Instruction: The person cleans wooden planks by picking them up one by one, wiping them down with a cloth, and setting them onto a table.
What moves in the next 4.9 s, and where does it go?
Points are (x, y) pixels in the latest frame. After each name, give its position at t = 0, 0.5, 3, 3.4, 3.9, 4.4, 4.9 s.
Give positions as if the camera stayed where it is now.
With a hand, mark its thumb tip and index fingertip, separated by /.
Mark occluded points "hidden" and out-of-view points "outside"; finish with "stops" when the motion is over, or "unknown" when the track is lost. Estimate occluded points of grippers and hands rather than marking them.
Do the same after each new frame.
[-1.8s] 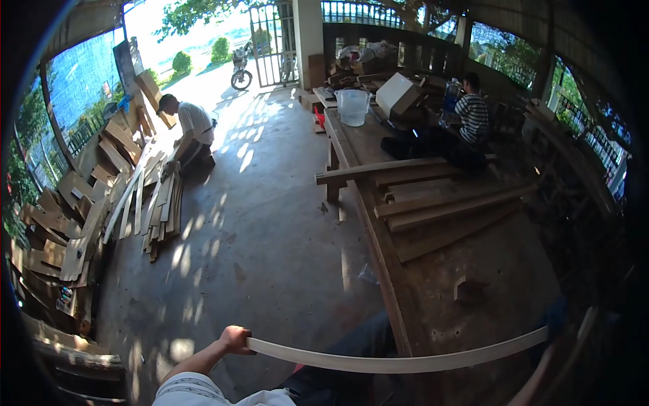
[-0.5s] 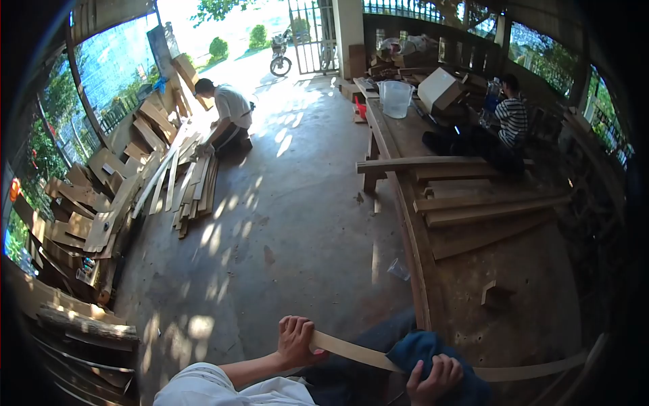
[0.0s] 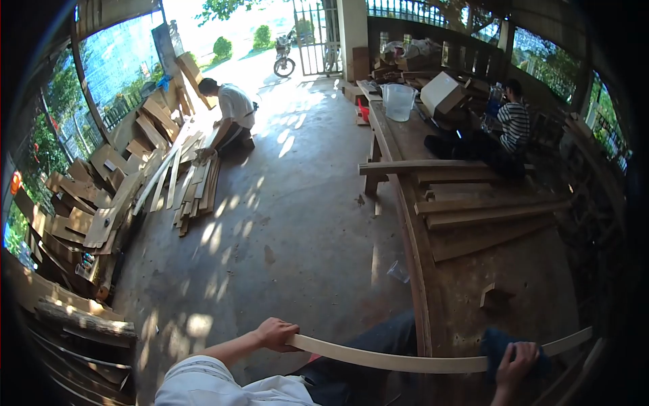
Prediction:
blue cloth: (510, 353) (452, 356) (495, 374) outside outside hidden hidden
long pale wooden plank: (456, 365) (459, 362) (506, 359) outside outside outside hidden
left hand: (297, 349)/(294, 334) (303, 351)/(294, 336) (299, 354)/(291, 346) outside/(378, 402) outside outside outside
right hand: (512, 345)/(513, 351) (444, 349)/(447, 355) (471, 352)/(474, 360) (476, 400)/outside outside unknown

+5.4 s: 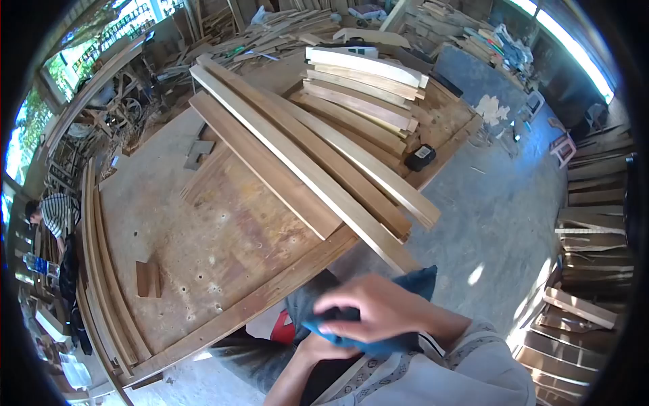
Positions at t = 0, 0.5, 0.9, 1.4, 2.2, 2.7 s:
blue cloth: (380, 320) (283, 334) (265, 348) (254, 365) (268, 329) (264, 342)
long pale wooden plank: (299, 167) (299, 154) (308, 149) (280, 131) stops
thin flat wooden plank: (110, 279) (110, 279) (110, 279) (110, 279) (110, 279) (71, 314)
left hand: (354, 358)/(356, 312) (281, 341)/(262, 318) (281, 333)/(263, 310) (265, 391)/(245, 373) (125, 362)/(123, 365) (137, 329)/(129, 330)
right hand: (326, 327)/(319, 310) (330, 191)/(336, 143) (338, 182)/(344, 133) (263, 336)/(244, 304) (288, 307)/(276, 310) (291, 334)/(277, 333)

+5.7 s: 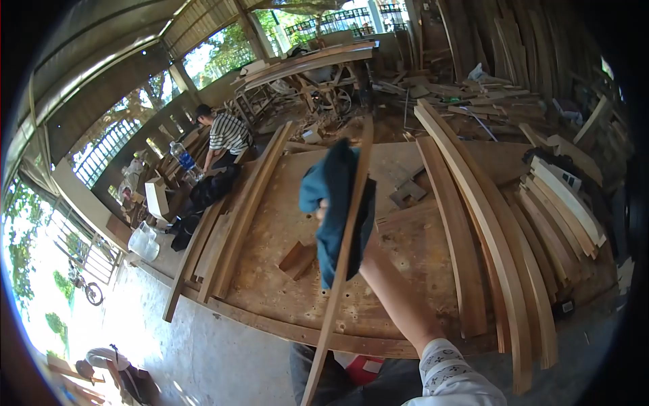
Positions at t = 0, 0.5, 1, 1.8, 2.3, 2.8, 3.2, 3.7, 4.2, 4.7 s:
blue cloth: hidden hidden (299, 320) (303, 349) (306, 333) (379, 364) (331, 331) (405, 265) (396, 334) (414, 331)
thin flat wooden plank: hidden hidden (332, 276) (382, 291) (164, 315) (149, 310) (261, 242) (326, 361) (334, 306) (428, 251)

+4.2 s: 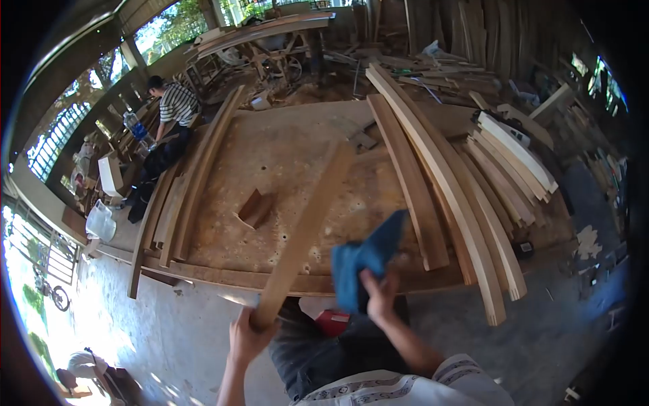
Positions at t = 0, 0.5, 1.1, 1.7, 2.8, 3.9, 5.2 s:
blue cloth: (363, 264) (380, 261) (511, 269) (506, 302) (367, 310) (359, 324) (353, 258)
thin flat wooden plank: (299, 239) (380, 184) (426, 197) (419, 184) (422, 176) stops
rough brown wooden plank: (188, 178) (188, 178) (188, 178) (188, 178) (188, 191) (190, 244) (213, 255)
left hand: (276, 324)/(257, 314) (381, 151)/(373, 156) (408, 168)/(396, 163) (409, 158)/(384, 138) (179, 235)/(161, 237) (210, 358)/(204, 367) (192, 391)/(187, 386)
right hand: (361, 271)/(364, 259) (374, 279)/(391, 263) (521, 315)/(527, 319) (492, 322)/(505, 325) (364, 314)/(367, 313) (356, 323)/(355, 310) (379, 230)/(354, 222)

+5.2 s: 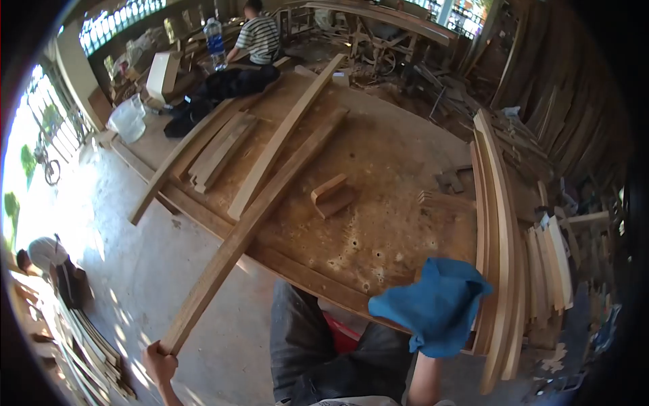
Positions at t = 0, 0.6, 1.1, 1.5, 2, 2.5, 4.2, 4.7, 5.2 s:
blue cloth: (434, 304) (384, 323) (343, 261) (333, 290) (316, 286) (390, 253) hidden hidden (417, 228)
rough brown wooden plank: (253, 218) (312, 187) (392, 259) (382, 265) (380, 282) (406, 271) hidden hidden (406, 280)
left hand: (169, 359)/(164, 350) (229, 348)/(223, 340) (243, 378)/(240, 363) (258, 371)/(258, 359) (243, 389)/(244, 378) (279, 401)/(263, 379) unknown
right hand: (469, 291)/(451, 273) (401, 324)/(393, 316) (341, 319)/(339, 308) (343, 297)/(345, 287) (331, 329)/(335, 319) (419, 250)/(414, 241) unknown

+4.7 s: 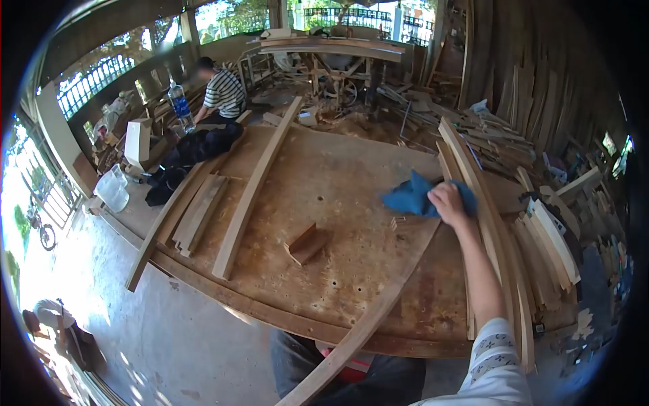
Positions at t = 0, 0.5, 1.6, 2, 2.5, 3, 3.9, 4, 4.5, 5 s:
blue cloth: hidden (387, 257) (348, 290) (350, 281) (351, 270) (352, 258) (352, 257) (366, 231) (344, 296) (288, 338)
rough brown wooden plank: hidden (377, 311) (371, 304) (368, 298) (365, 290) (361, 281) (358, 305) (364, 290) (351, 326) (357, 300)

